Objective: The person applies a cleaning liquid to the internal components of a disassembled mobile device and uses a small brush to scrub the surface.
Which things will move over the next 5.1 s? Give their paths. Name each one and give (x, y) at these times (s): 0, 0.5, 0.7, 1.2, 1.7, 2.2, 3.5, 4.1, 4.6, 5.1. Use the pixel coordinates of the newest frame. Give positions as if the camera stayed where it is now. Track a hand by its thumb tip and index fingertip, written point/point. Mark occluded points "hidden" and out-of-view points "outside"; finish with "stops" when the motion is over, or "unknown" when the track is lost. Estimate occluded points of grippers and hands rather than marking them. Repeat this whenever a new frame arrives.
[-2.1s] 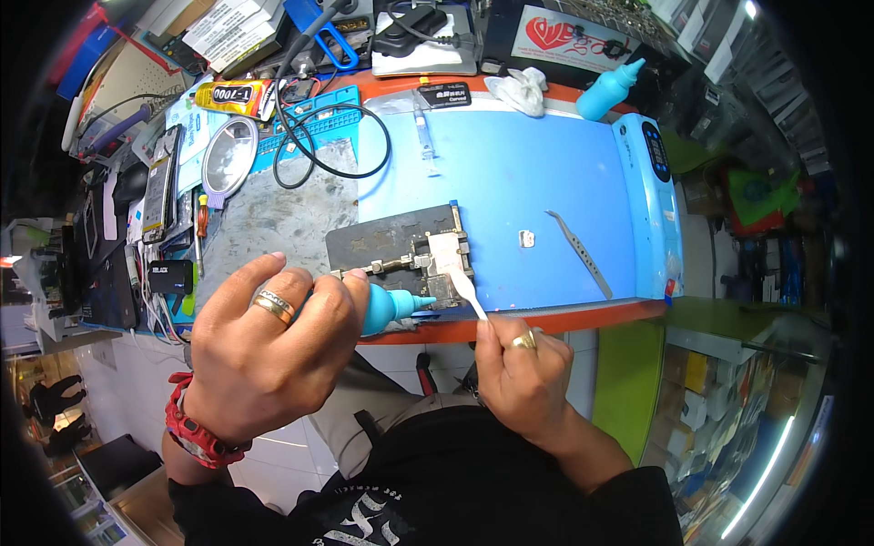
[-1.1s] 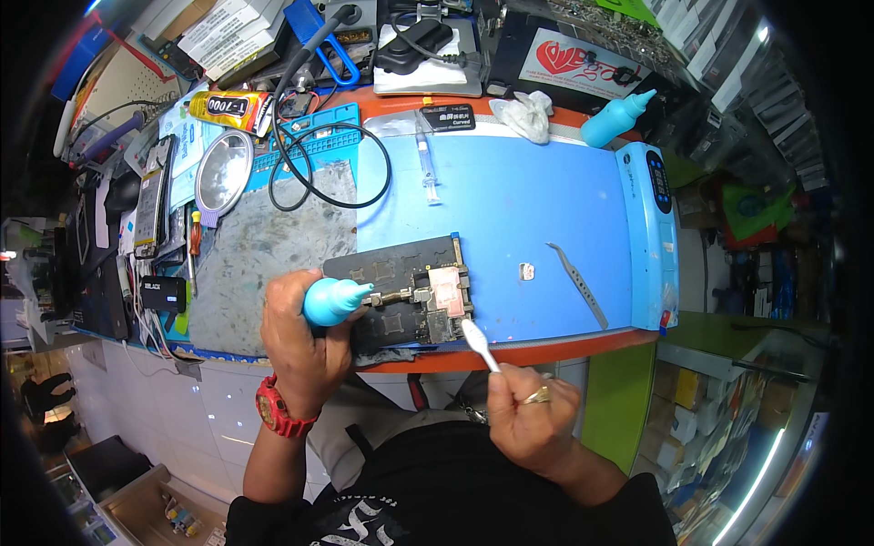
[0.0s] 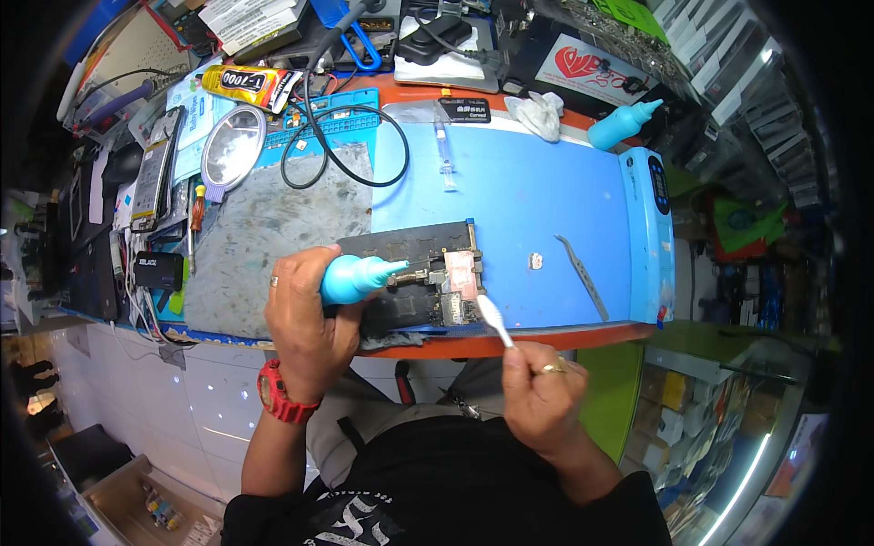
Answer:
turquoise squeeze bottle with needle tip: (351, 278) (344, 277) (342, 273) (345, 275) (345, 274) (339, 276) (374, 324) (378, 320) (373, 323) (372, 326)
small white toothbrush: (501, 329) (504, 361) (471, 320) (484, 359) (493, 361) (491, 354) (522, 340) (499, 334) (475, 323) (475, 331)
left hand: (366, 284)/(337, 246) (364, 282)/(334, 244) (363, 279)/(333, 243) (359, 279)/(331, 245) (361, 280)/(334, 244) (356, 281)/(329, 245) (322, 328)/(354, 286) (324, 323)/(365, 287) (322, 328)/(359, 290) (320, 329)/(357, 295)
right hand: (500, 355)/(508, 361) (501, 379)/(511, 381) (478, 348)/(489, 351) (486, 373)/(498, 375) (491, 378)/(503, 382) (488, 374)/(501, 376) (526, 362)/(533, 363) (500, 359)/(510, 363) (486, 349)/(499, 352) (486, 351)/(499, 357)

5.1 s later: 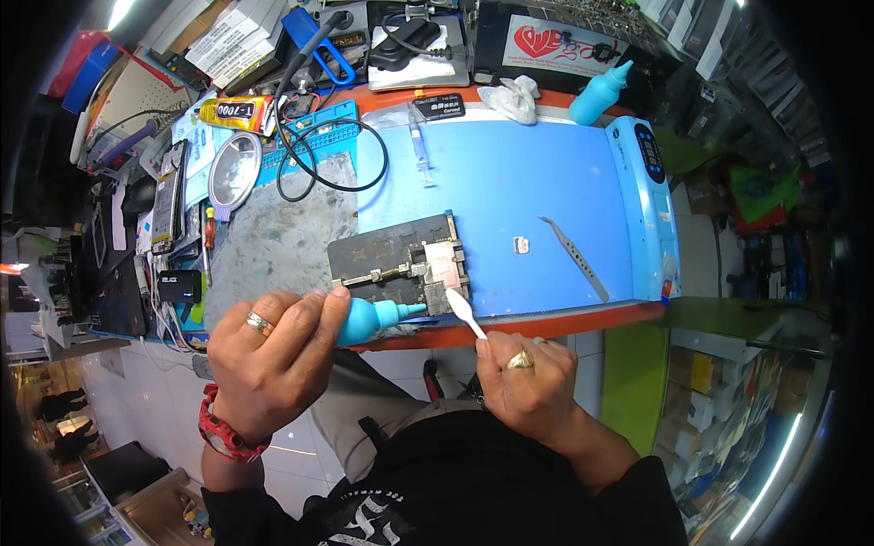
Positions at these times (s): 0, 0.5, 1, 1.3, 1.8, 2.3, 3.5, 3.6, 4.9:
turquoise squeeze bottle with needle tip: (362, 319) (364, 318) (316, 280) (320, 275) (325, 270) (336, 270) (327, 270) (331, 269) (325, 266)
small white toothbrush: (471, 321) (479, 319) (477, 327) (480, 333) (481, 329) (481, 336) (465, 303) (469, 309) (466, 352)
left hand: (317, 325)/(342, 291) (319, 324)/(345, 289) (343, 284)/(310, 254) (347, 272)/(310, 244) (352, 271)/(313, 243) stops
right hand: (484, 341)/(497, 346) (498, 338)/(508, 344) (485, 341)/(497, 342) (482, 348)/(496, 351) (487, 352)/(492, 354) (477, 349)/(485, 350) (476, 334)/(483, 334) (473, 333)/(480, 333) (474, 368)/(482, 365)

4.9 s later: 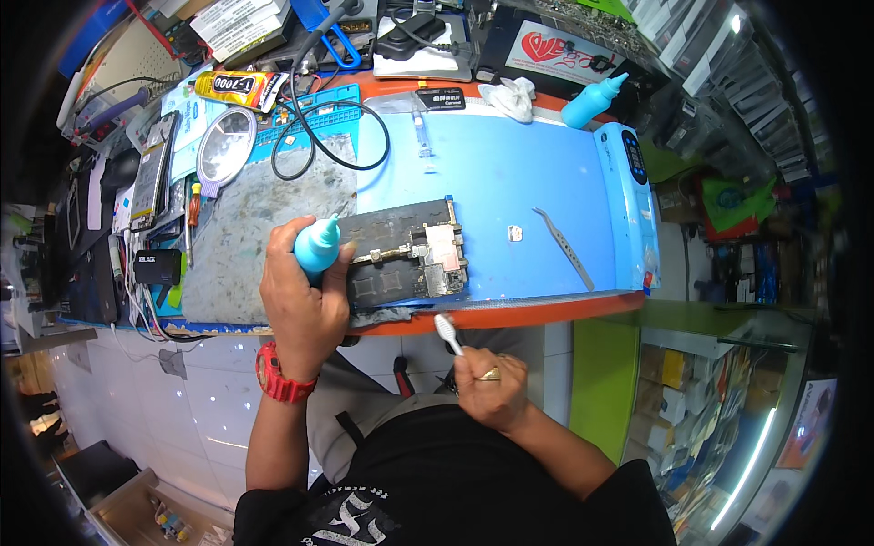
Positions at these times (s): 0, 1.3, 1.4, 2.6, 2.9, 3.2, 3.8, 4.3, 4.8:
turquoise squeeze bottle with needle tip: (317, 247) (302, 246) (305, 248) (299, 249) (293, 253) (294, 259) (295, 262) (293, 262) (289, 257)
small white toothbrush: (452, 340) (489, 330) (474, 332) (471, 293) (461, 309) (471, 322) (497, 300) (500, 318) (450, 296)
left hand: (347, 248)/(308, 218) (342, 249)/(304, 220) (342, 248)/(304, 220) (334, 249)/(297, 222) (330, 253)/(292, 223) stops
right hand: (461, 357)/(469, 353) (507, 351)/(511, 353) (481, 349)/(484, 350) (491, 319)/(496, 321) (482, 326)/(489, 329) (485, 335)/(493, 336) (507, 317)/(512, 319) (502, 335)/(511, 332) (467, 320)/(473, 320)

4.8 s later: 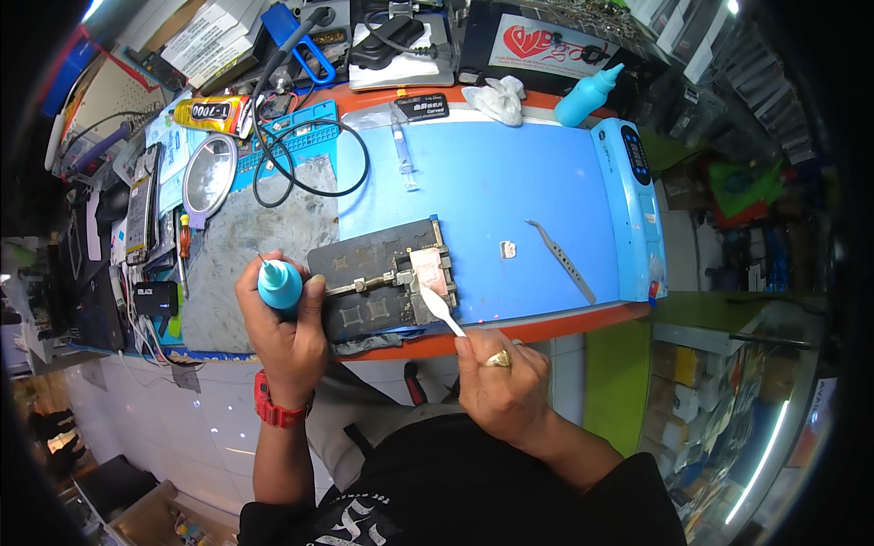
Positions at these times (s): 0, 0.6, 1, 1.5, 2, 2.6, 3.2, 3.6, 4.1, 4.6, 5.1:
turquoise squeeze bottle with needle tip: (280, 285) (312, 273) (311, 272) (310, 273) (310, 275) (307, 273) (303, 278) (292, 280) (288, 281) (287, 281) (336, 329)
small white toothbrush: (447, 317) (498, 339) (483, 322) (480, 307) (481, 315) (482, 297) (484, 346) (464, 307) (461, 309) (462, 301) (518, 345)
left hand: (321, 283)/(278, 250) (346, 277)/(299, 245) (346, 278)/(298, 247) (345, 277)/(298, 248) (345, 278)/(297, 248) (340, 277)/(295, 248) (327, 277)/(290, 245) (329, 280)/(287, 251) (323, 277)/(283, 247) (324, 279)/(285, 250) (308, 334)/(313, 294)
right hand: (466, 341)/(471, 341) (502, 360)/(506, 361) (486, 343)/(489, 344) (485, 329)/(489, 327) (489, 338)/(493, 340) (488, 323)/(492, 328) (489, 362)/(495, 368) (471, 330)/(480, 333) (470, 331)/(481, 338) (471, 324)/(481, 332) (526, 363)/(535, 368)

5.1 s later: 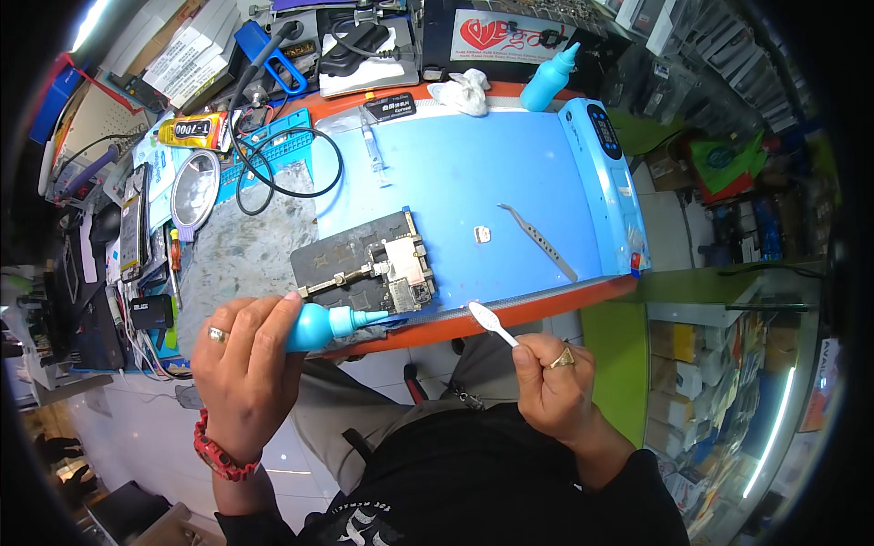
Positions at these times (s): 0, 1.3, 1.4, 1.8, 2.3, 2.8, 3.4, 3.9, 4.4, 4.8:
turquoise squeeze bottle with needle tip: (318, 326) (327, 321) (310, 311) (288, 276) stops
small white toothbrush: (500, 329) (456, 314) (445, 302) (460, 325) (459, 308) (442, 320) (451, 309) (457, 301) (460, 328) (460, 302)
left hand: (293, 334)/(293, 292) (297, 331)/(303, 297) (293, 322)/(284, 286) (317, 276)/(270, 252) (310, 276)/(270, 251) stops
right hand: (510, 346)/(519, 350) (472, 330)/(482, 338) (462, 325)/(474, 334) (471, 333)/(479, 342) (475, 327)/(482, 328) (458, 339)/(468, 345) (473, 319)/(479, 322) (474, 323)/(481, 324) (479, 342)/(486, 342) (467, 331)/(472, 322)

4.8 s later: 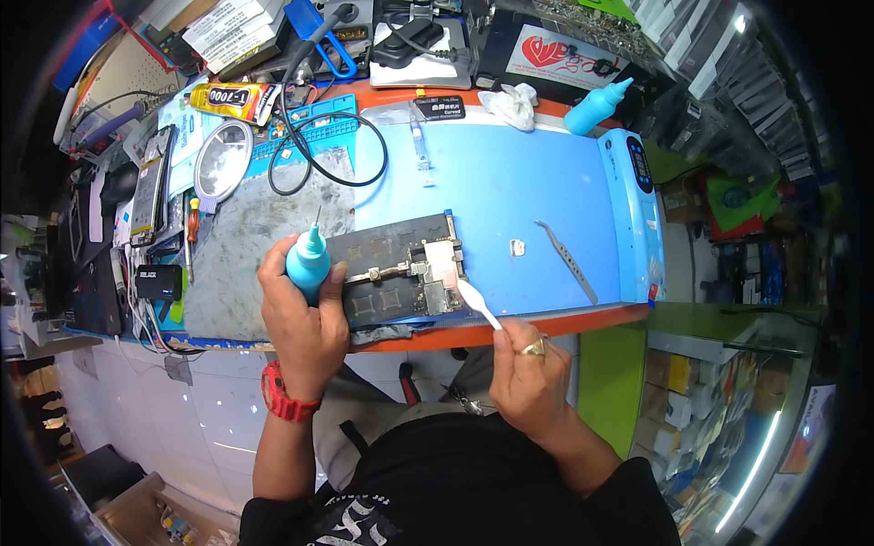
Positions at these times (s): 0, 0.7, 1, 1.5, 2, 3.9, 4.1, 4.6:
small white toothbrush: (483, 310) (461, 307) (462, 310) (457, 299) (453, 298) (461, 330) (486, 349) (499, 343)
right hand: (487, 339)/(494, 331) (472, 338)/(479, 338) (466, 333)/(475, 336) (466, 329)/(477, 339) (467, 324)/(472, 325) (477, 349)/(485, 355) (493, 367)/(504, 370) (502, 361)/(512, 366)

